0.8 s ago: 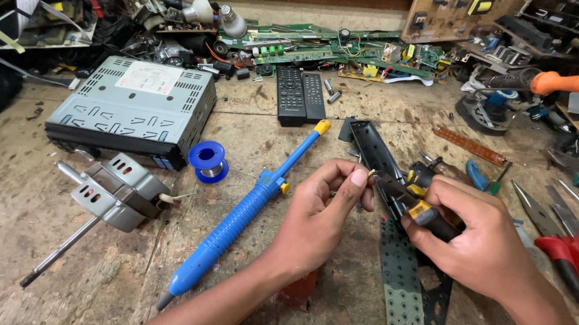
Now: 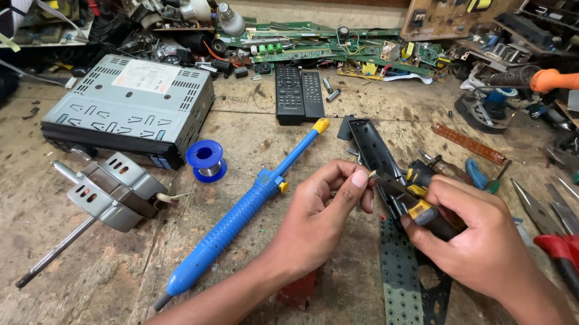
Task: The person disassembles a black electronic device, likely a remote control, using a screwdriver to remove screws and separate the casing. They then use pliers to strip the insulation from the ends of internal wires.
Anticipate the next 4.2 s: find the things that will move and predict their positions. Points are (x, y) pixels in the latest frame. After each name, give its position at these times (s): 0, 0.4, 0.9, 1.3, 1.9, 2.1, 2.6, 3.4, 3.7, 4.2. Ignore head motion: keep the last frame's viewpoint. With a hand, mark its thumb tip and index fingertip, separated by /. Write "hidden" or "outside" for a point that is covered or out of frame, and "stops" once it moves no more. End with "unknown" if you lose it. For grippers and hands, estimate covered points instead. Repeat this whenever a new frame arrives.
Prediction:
left hand: (365, 177)/(374, 189) (368, 180)/(371, 191) (367, 178)/(373, 190) (366, 178)/(371, 190) (366, 179)/(372, 188) (367, 181)/(372, 190) (367, 179)/(372, 191) (362, 176)/(367, 179) stops
right hand: (407, 218)/(439, 225) (408, 224)/(442, 229) (406, 221)/(440, 228) (406, 222)/(441, 228) (408, 221)/(440, 228) (414, 221)/(446, 227) (411, 220)/(450, 230) (406, 215)/(441, 222) (402, 215)/(436, 225) (401, 215)/(430, 225)

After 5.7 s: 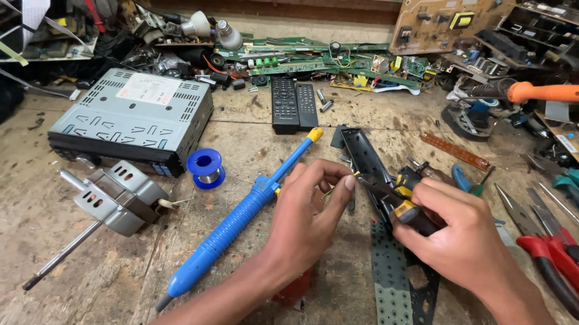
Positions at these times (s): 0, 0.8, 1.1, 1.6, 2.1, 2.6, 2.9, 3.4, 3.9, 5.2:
black and yellow utility knife: (404, 209) (398, 211) (398, 211) (427, 191) (433, 187) (435, 229) stops
tiny green piece with thin wire leads: (356, 175) (357, 178) (355, 179) (357, 178) (379, 198) (386, 199) (388, 207) (388, 214) (384, 209) (389, 212)
left hand: (351, 183)/(352, 181) (354, 188)/(353, 181) (354, 189)/(352, 200) (356, 189)/(356, 201) (375, 206)/(373, 205) (379, 205)/(374, 213) (380, 206)/(378, 213) (347, 209)/(365, 225) (373, 207)/(368, 217) (367, 202)/(367, 221)
right hand: (400, 219)/(423, 221) (382, 218)/(412, 227) (389, 217)/(421, 225) (420, 200)/(448, 211) (426, 202)/(464, 209) (390, 218)/(393, 196) (390, 216)/(398, 206) (396, 216)/(394, 211) (394, 220)/(395, 207) (397, 217)/(398, 205)

